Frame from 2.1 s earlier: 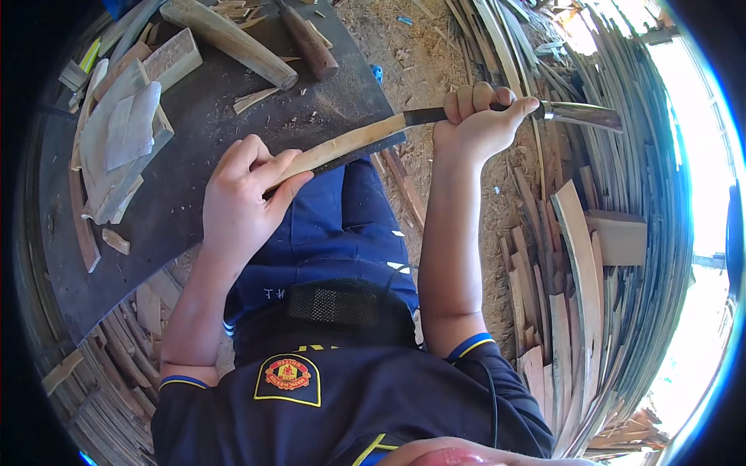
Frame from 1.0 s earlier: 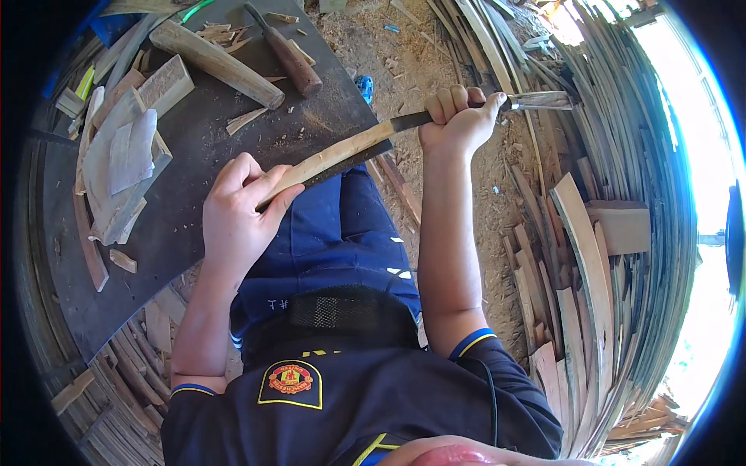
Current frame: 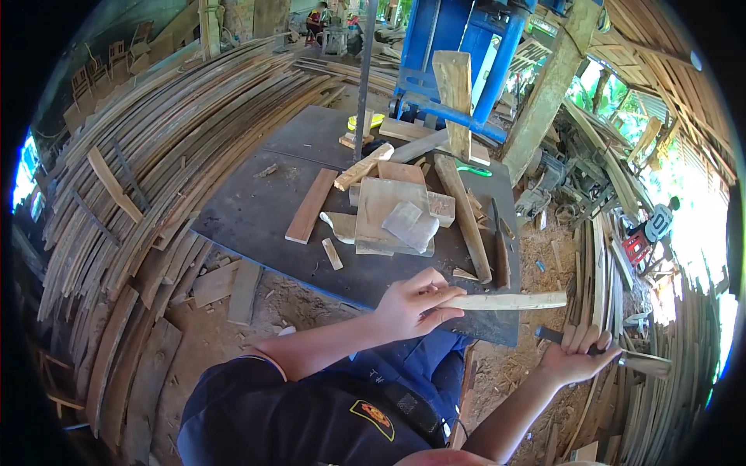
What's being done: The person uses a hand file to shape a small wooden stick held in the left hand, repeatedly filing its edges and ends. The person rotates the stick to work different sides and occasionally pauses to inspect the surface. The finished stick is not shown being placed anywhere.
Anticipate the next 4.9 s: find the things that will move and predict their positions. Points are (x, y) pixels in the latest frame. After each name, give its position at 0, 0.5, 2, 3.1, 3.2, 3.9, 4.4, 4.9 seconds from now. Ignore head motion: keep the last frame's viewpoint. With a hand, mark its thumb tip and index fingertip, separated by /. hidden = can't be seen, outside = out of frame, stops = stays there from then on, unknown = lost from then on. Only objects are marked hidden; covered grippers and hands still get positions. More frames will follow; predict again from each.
small pale wooden stick: (495, 302) (509, 275) (518, 283) (525, 262) (526, 264) stops
long metal file with wooden handle: (603, 352) (606, 354) (628, 283) (644, 255) (638, 257) (638, 261) (581, 273) (573, 270)
left hand: (456, 316)/(458, 294) (486, 291)/(479, 278) (511, 295)/(506, 290) (506, 288)/(498, 294) (506, 289)/(498, 295) (509, 291)/(501, 297) stops
right hand: (620, 347)/(599, 347) (618, 323)/(585, 349) (635, 244)/(611, 284) (658, 201)/(634, 252) (648, 203)/(623, 255) (661, 209)/(637, 263) (649, 215)/(624, 274) (640, 225)/(614, 278)

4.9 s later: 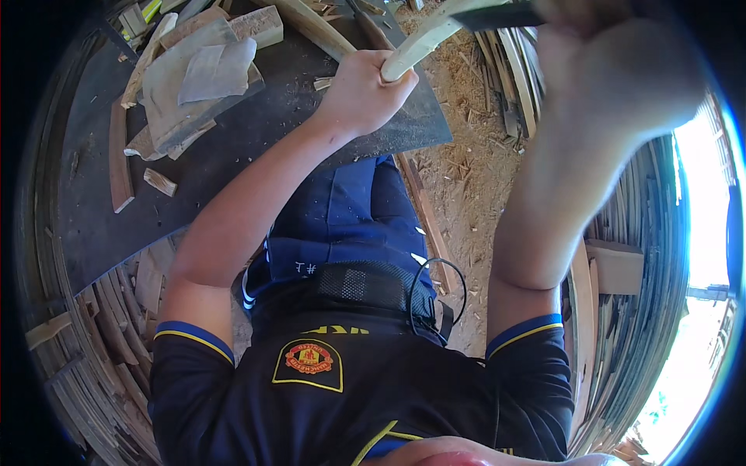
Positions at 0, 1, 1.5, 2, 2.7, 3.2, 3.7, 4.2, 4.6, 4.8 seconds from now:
long metal file with wooden handle: (525, 14) (526, 3) (530, 6) (539, 9) (547, 22) (537, 33) (536, 20) (577, 28) (637, 64) (658, 69)

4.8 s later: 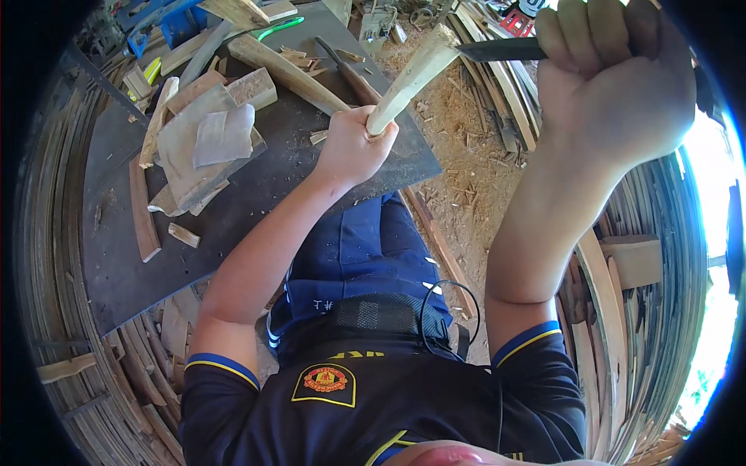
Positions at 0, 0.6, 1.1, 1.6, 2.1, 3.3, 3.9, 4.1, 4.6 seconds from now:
small pale wooden stick: (409, 82) (411, 90) (412, 85) (414, 86) (406, 147) (387, 176) (385, 178) (392, 177) (391, 173)
long metal file with wooden handle: (594, 54) (603, 71) (571, 65) (554, 80) (539, 144) (529, 166) (497, 152) (520, 159) (530, 163)
left hand: (393, 124)/(384, 134) (393, 127)/(383, 137) (395, 124)/(387, 133) (395, 125)/(384, 137) (378, 163)/(383, 138) (356, 192)/(350, 177) (353, 190)/(347, 177) (357, 191)/(351, 178) (351, 190)/(345, 177)

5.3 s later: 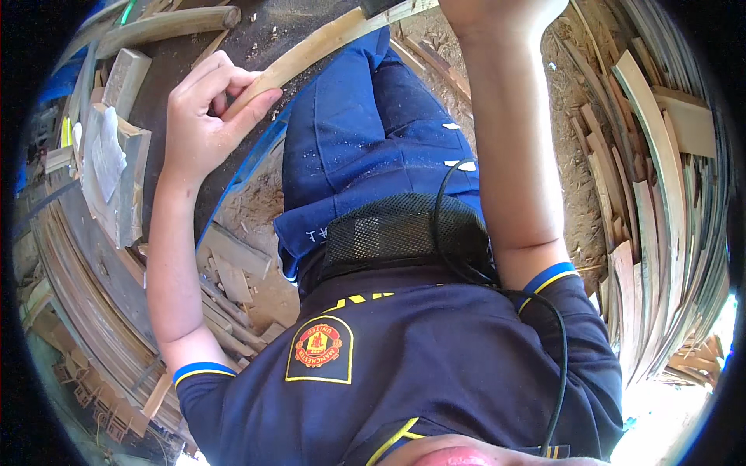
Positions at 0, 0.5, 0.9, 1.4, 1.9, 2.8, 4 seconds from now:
small pale wooden stick: (323, 43) (323, 44) (322, 45) (315, 41) (349, 37) (307, 28) (295, 36)
long metal file with wooden handle: (385, 3) outside outside outside (580, 6) (479, 65) (538, 46)
left hand: (276, 92)/(265, 78) (276, 92)/(265, 77) (285, 90)/(263, 81) (286, 85)/(266, 76) (313, 81)/(285, 75) (283, 59)/(271, 33) (259, 64)/(250, 49)

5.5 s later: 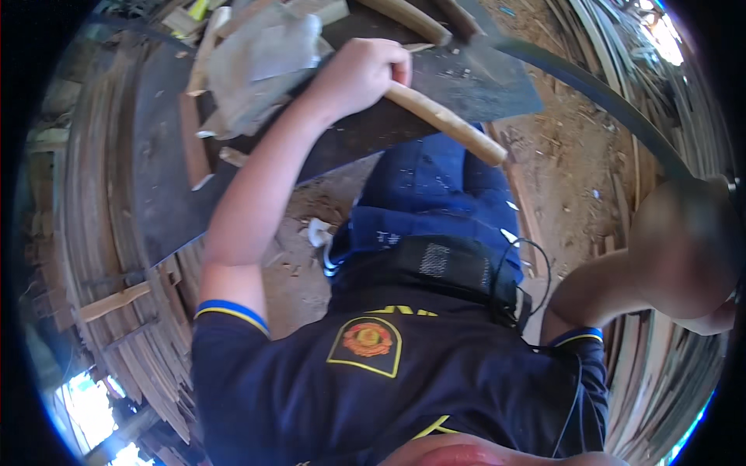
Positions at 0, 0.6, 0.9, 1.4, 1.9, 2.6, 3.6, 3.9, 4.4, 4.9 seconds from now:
small pale wooden stick: (434, 114) (417, 114) (411, 114) (404, 109) (423, 121) (416, 98) (408, 91) (412, 93) (417, 104) (418, 105)
long metal file with wooden handle: hidden (570, 186) (553, 189) (551, 186) (557, 199) (551, 188) (540, 169) (540, 160) (538, 170) (543, 174)
left hand: (391, 73)/(397, 80) (372, 72)/(375, 80) (375, 73)/(376, 80) (372, 73)/(375, 82) (401, 84)/(394, 89) (374, 60)/(374, 65) (377, 57)/(374, 62) (378, 58)/(375, 64) (389, 64)/(385, 70) (389, 64)/(387, 72)

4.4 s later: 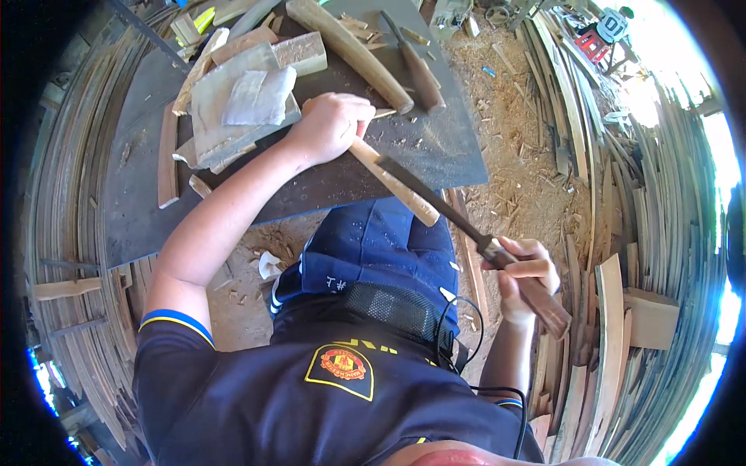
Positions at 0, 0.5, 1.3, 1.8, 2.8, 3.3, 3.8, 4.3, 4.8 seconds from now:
long metal file with wooden handle: (478, 238) (483, 241) (488, 247) (465, 243) (491, 268) (492, 266) (481, 252) (469, 232) (474, 217)
right hand: (500, 279)/(514, 270) (503, 277)/(519, 269) (504, 284)/(518, 275) (479, 279)/(497, 272) (504, 298)/(522, 293) (503, 295)/(523, 290) (491, 283)/(508, 281) (493, 272)/(511, 265) (500, 251)/(510, 244)

